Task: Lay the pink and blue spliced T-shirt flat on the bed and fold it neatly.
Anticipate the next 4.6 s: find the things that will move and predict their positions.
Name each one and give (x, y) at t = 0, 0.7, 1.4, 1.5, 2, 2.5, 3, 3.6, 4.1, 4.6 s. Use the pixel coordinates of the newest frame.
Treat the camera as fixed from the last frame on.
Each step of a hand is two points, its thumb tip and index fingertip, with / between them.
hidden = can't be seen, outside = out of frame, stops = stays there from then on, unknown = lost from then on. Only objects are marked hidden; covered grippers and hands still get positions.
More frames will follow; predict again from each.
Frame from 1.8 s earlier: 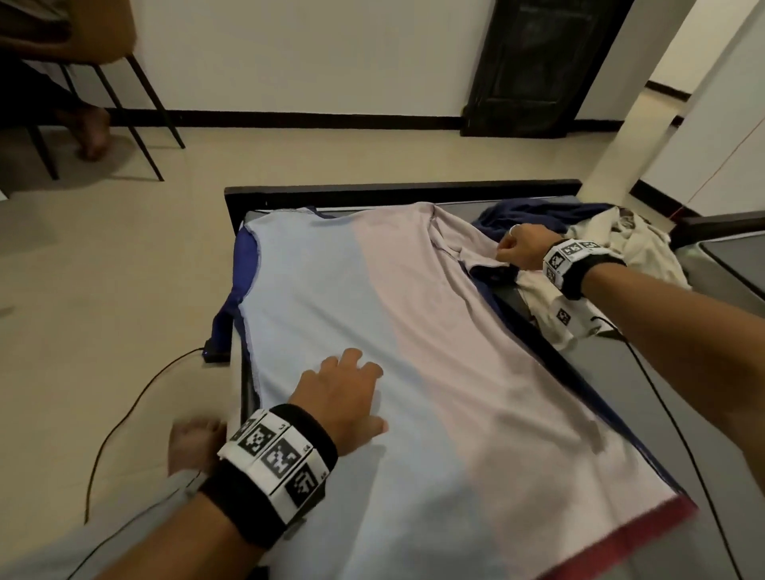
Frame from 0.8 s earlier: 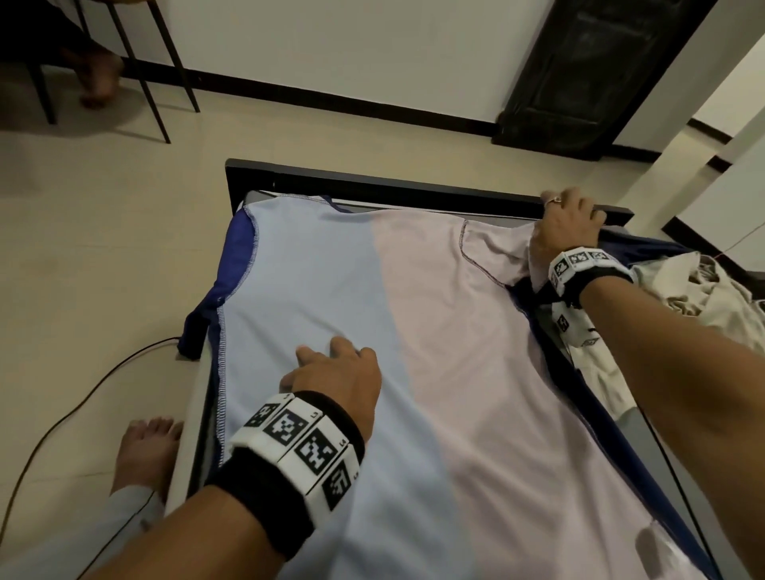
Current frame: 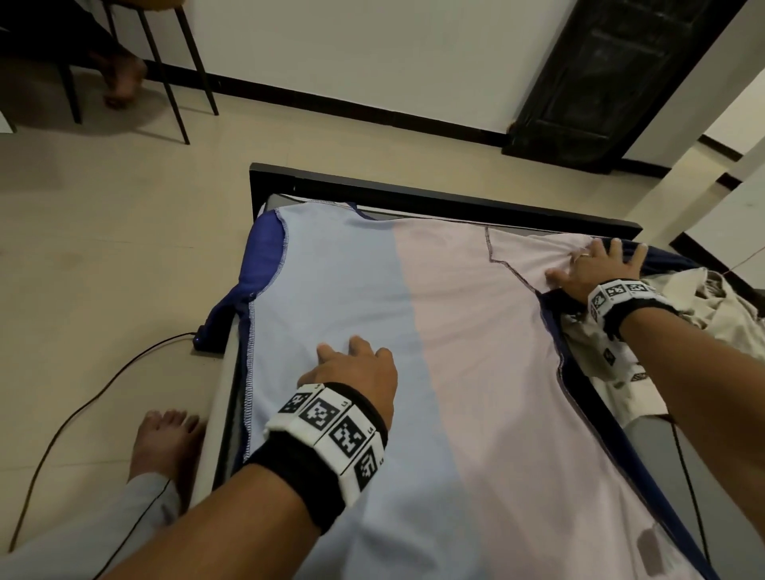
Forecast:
pink and blue T-shirt: (436, 407) (432, 396) (410, 412) (399, 417) (383, 458) (359, 464) (416, 419) (414, 414) (416, 412) (421, 418)
left hand: (367, 429)/(364, 369) (378, 378)/(368, 346) (249, 317)/(251, 313) (243, 321)/(239, 293) (241, 341)/(232, 341) (272, 420)/(233, 413) (268, 432)/(261, 427) (276, 435)/(269, 459) (302, 438)/(287, 445) (303, 533)/(259, 498)
right hand: (548, 274)/(573, 262) (452, 271)/(464, 250) (236, 260)/(258, 273) (204, 265)/(238, 272) (218, 316)/(225, 282) (213, 242)/(221, 231) (350, 264)/(377, 249) (353, 262)/(360, 266) (361, 237)/(384, 263) (353, 291)/(346, 269)

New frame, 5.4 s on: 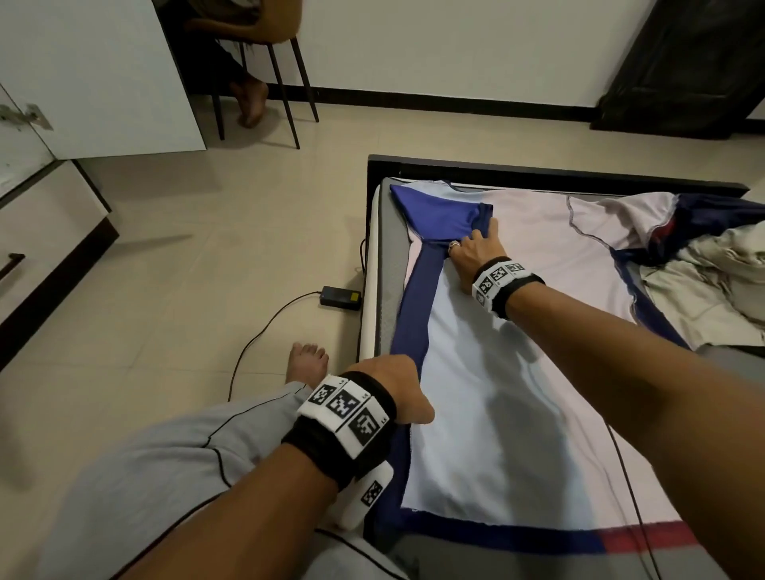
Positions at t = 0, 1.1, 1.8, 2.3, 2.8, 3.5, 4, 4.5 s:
pink and blue T-shirt: (526, 347) (557, 363) (561, 375) (564, 384) (567, 366) (581, 360) (586, 355) (566, 370)
left hand: (419, 407)/(402, 402) (480, 453)/(429, 420) (555, 524)/(546, 490) (500, 533)/(453, 484) (451, 425)/(435, 431) (448, 480)/(445, 466) (480, 503)/(494, 504) (413, 399)/(398, 397)
right hand: (467, 269)/(463, 256) (434, 280)/(454, 283) (432, 310)/(457, 302) (463, 329)/(468, 303) (493, 561)/(465, 473) (491, 432)/(470, 427) (487, 415)/(463, 404) (523, 525)/(512, 512)

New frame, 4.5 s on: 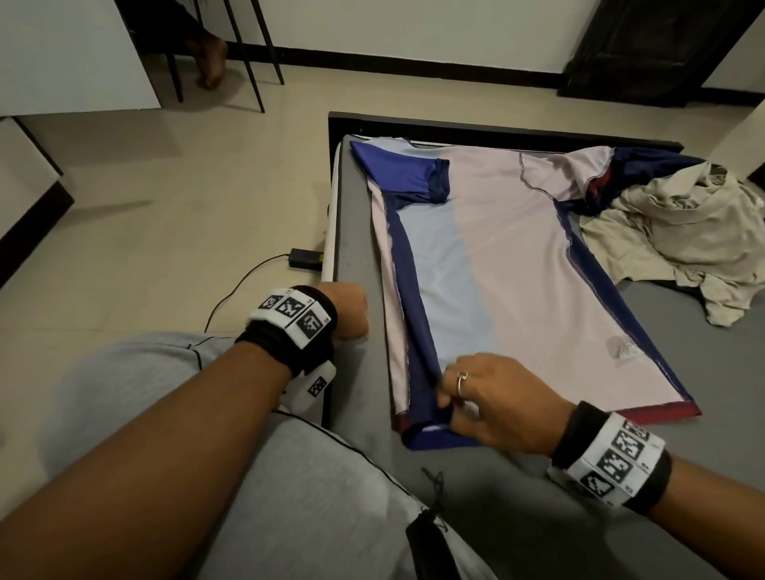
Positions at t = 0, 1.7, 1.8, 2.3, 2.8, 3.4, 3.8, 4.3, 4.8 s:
pink and blue T-shirt: (490, 287) (482, 278) (483, 278) (482, 272) (490, 284) (500, 299) (493, 295) (498, 286) (497, 290)
right hand: (452, 415)/(443, 406) (440, 156)/(441, 161) (444, 165)/(444, 172) (384, 168)/(393, 155) (379, 186)/(392, 169) (558, 181)/(585, 169) (577, 169)/(585, 171) (491, 166)/(488, 157) (496, 176)/(504, 180)

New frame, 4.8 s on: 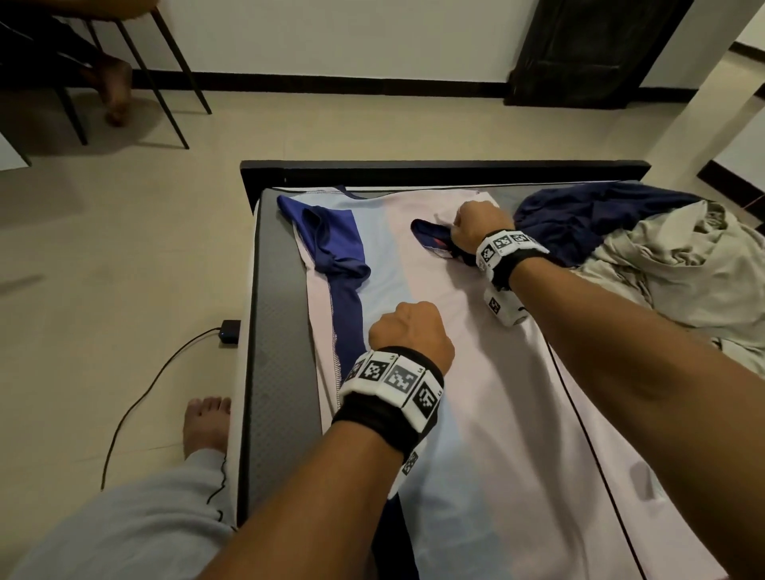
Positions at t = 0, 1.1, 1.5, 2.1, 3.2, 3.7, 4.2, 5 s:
pink and blue T-shirt: (472, 371) (473, 375) (478, 375) (458, 401) (453, 408) (438, 406) (439, 410) (432, 437)
left hand: (433, 329)/(426, 326) (435, 333)/(430, 326) (428, 329)/(425, 323) (439, 361)/(429, 330) (518, 323)/(526, 330) (473, 331)/(483, 340) (476, 317)/(495, 329) (494, 342)/(474, 310)
right hand: (454, 229)/(464, 232) (422, 227)/(427, 226) (406, 220)/(409, 226) (543, 370)/(552, 344) (630, 479)/(624, 499) (564, 578)/(595, 560) (572, 540)/(582, 512) (643, 574)/(628, 557)

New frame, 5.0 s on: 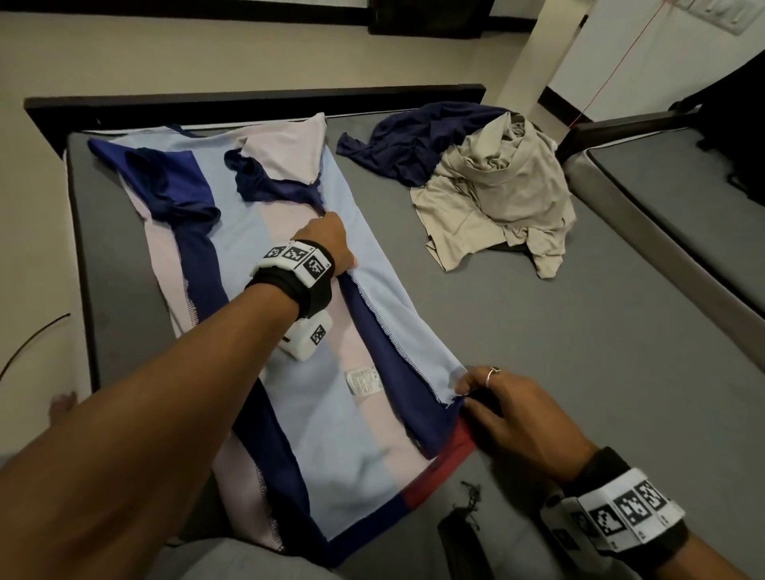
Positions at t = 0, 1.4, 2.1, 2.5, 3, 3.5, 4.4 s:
pink and blue T-shirt: (305, 353) (307, 311) (308, 309) (310, 307) (307, 312) (324, 293) (315, 288)
left hand: (354, 261)/(335, 236) (241, 217)/(246, 215) (235, 205)/(235, 200) unknown
right hand: (467, 403)/(457, 395) (245, 175)/(264, 167) (236, 154)/(243, 171) (209, 185)/(244, 180) (242, 128)/(252, 147) (299, 146)/(309, 149) (302, 196)/(303, 190)

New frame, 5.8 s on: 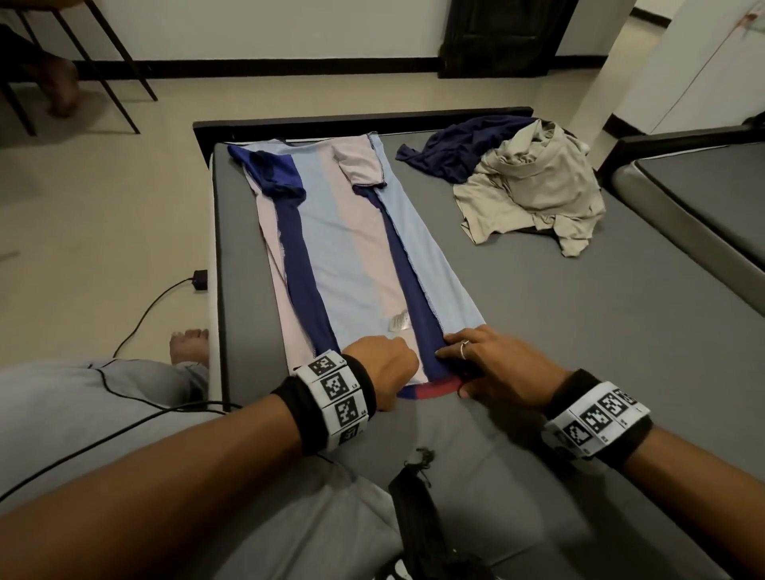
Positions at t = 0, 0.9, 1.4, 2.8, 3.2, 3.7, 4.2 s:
pink and blue T-shirt: (356, 257) (348, 251) (347, 266) (341, 244) (347, 241) (339, 238) (359, 289)
left hand: (388, 390)/(391, 372) (353, 351)/(352, 358) (390, 371)/(359, 368) (301, 331)/(279, 294) (323, 354)/(316, 282) (323, 314)/(324, 312) (322, 344)/(316, 344)
right hand: (459, 389)/(434, 349) (456, 359)/(455, 354) (464, 335)/(462, 345) (413, 322)/(405, 284) (418, 304)/(404, 271) (427, 294)/(426, 283) (473, 316)/(468, 318)

